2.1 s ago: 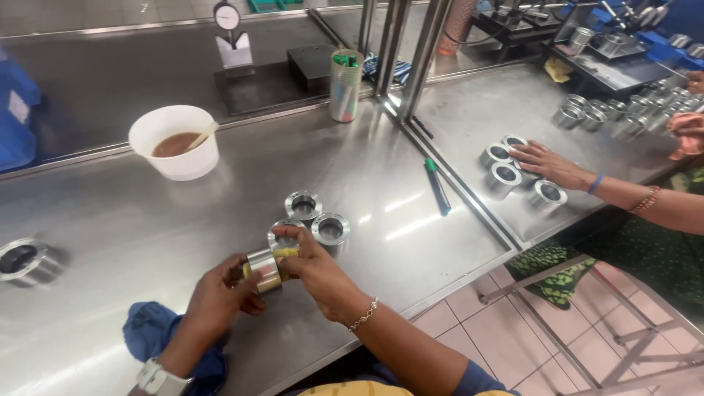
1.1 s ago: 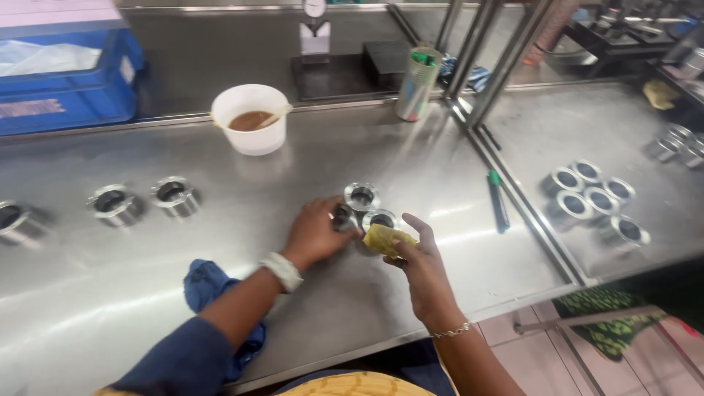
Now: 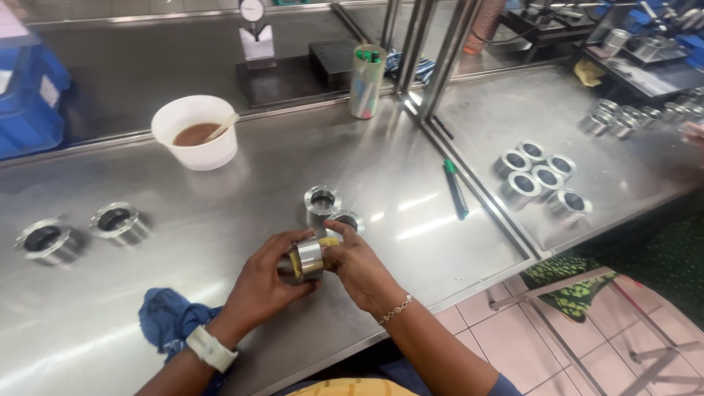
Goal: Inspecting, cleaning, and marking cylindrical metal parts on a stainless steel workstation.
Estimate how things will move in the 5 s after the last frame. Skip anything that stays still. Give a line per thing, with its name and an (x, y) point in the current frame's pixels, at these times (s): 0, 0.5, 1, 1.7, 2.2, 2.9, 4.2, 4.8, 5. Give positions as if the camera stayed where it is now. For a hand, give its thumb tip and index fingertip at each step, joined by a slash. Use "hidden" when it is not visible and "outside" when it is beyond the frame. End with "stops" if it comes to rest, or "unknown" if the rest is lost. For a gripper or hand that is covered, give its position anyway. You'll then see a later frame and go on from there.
yellow wiping pad: (327, 243) (339, 244) (346, 235) (340, 242) (307, 227) (333, 230) (292, 164) (283, 144) (283, 144)
blue cloth: (174, 322) (174, 322) (174, 322) (174, 322) (174, 322) (174, 322) (174, 322) (197, 323) (253, 308)
cylindrical steel part: (308, 260) (208, 245) (137, 238) (137, 238) (137, 238) (137, 238) (137, 238) hidden hidden
cylindrical steel part: (347, 223) (347, 223) (294, 242) (309, 250) (192, 226) (90, 232) stops
cylindrical steel part: (322, 204) (322, 204) (322, 204) (322, 204) (322, 204) (292, 235) (155, 235) (141, 242) (141, 242)
left hand: (323, 277)/(309, 223) (233, 260)/(210, 224) (304, 263)/(291, 219) (317, 268)/(307, 235) (209, 244)/(183, 213) (289, 267)/(286, 217) (158, 249)/(134, 219) (201, 299)/(197, 279) (272, 313)/(267, 281)
right hand: (326, 250)/(326, 225) (339, 240)/(345, 218) (352, 234)/(344, 213) (328, 246)/(329, 218) (308, 221)/(313, 202) (326, 231)/(334, 211) (289, 164)/(288, 136) (242, 323)/(220, 316) (283, 323)/(286, 301)

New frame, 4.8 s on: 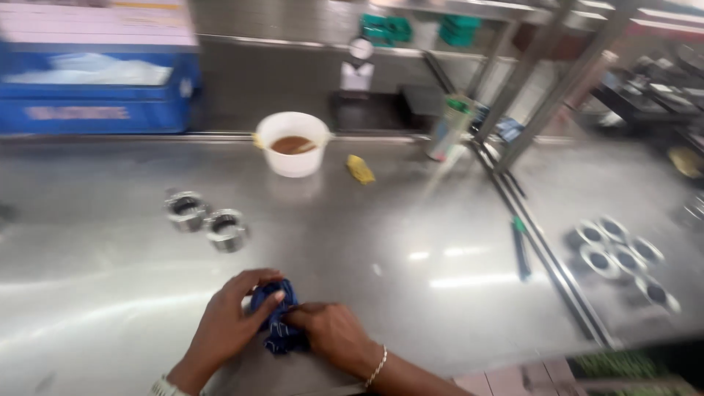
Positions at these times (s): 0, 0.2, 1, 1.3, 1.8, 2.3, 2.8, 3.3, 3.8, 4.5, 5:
blue cloth: (279, 316) (323, 317) (398, 336) stops
green-capped marker: (520, 247) (520, 247) (368, 287) (300, 265) stops
cylindrical steel part: (627, 261) (627, 261) (627, 261) (625, 260) (492, 240) (369, 224) stops
cylindrical steel part: (597, 261) (597, 261) (596, 265) (595, 266) (478, 273) (371, 263) stops
cylindrical steel part: (612, 231) (612, 231) (612, 231) (612, 231) (612, 231) (613, 226) (586, 219) (401, 219) stops
cylindrical steel part: (588, 234) (588, 234) (588, 234) (588, 234) (588, 234) (584, 233) (573, 230) (403, 255) stops
cylindrical steel part: (645, 251) (645, 251) (645, 251) (645, 251) (645, 251) (645, 251) (645, 251) (645, 251) (645, 251) (532, 218) (420, 219)
cylindrical steel part: (655, 294) (655, 294) (655, 294) (655, 294) (655, 294) (655, 294) (655, 294) (655, 294) (646, 291) (551, 236) hidden
left hand: (280, 294)/(277, 275) (336, 326)/(336, 294) (419, 321)/(417, 271) (409, 322)/(400, 264) (383, 296)/(371, 238) (379, 277)/(357, 228) (382, 276)/(366, 227) (380, 281)/(366, 231) (379, 279)/(359, 229) stops
right hand: (302, 327)/(284, 315) (341, 339)/(347, 319) (581, 251)/(597, 239) (603, 269)/(609, 273) (487, 255)/(485, 240) (584, 224)/(610, 219) (579, 228)/(583, 222) (437, 229)/(436, 213) (622, 274)/(644, 280) (528, 237)/(538, 227) (414, 232)/(418, 230)

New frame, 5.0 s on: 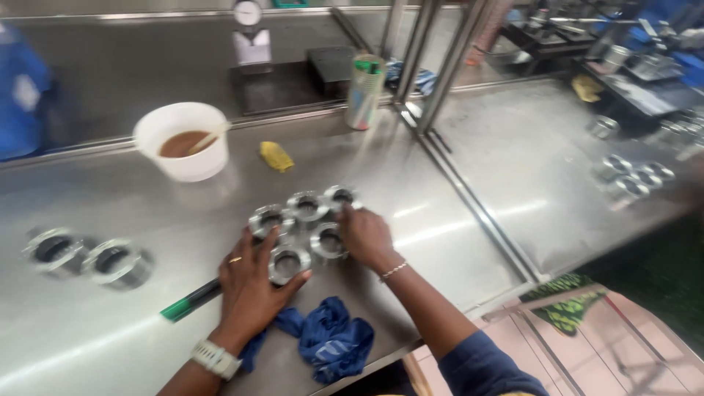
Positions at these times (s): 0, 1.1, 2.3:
left hand: (309, 276)/(274, 227) (297, 277)/(269, 234) (342, 317)/(318, 257)
right hand: (340, 216)/(345, 211) (611, 201)/(649, 191) (527, 337)/(558, 320)

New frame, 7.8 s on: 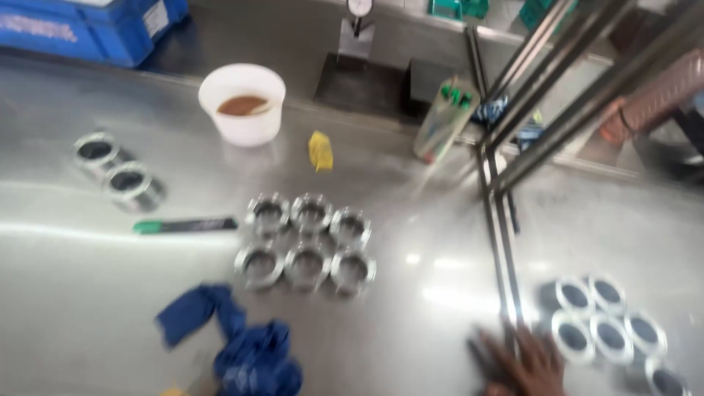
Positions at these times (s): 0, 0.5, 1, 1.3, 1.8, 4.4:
right hand: (487, 365)/(487, 330) (510, 374)/(529, 326) (514, 360)/(524, 324) (516, 342)/(519, 307) (489, 373)/(498, 367) outside

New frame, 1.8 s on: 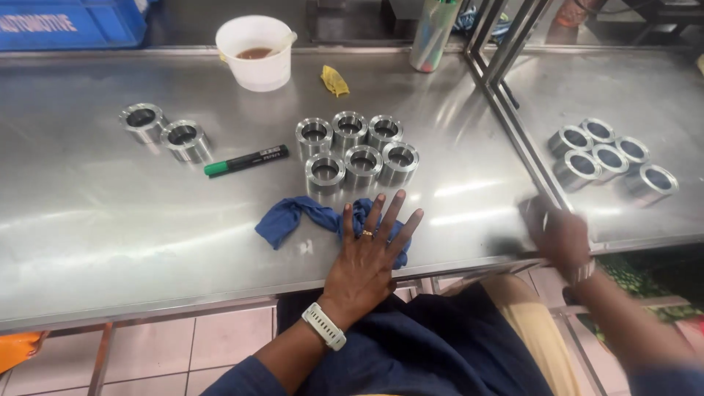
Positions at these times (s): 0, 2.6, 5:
cylindrical steel part: (576, 169) (576, 169) (548, 169)
left hand: (385, 266)/(418, 212) (221, 392)/(232, 379) unknown
right hand: (518, 219)/(524, 214) (596, 306)/(599, 309) (551, 191)/(558, 177)

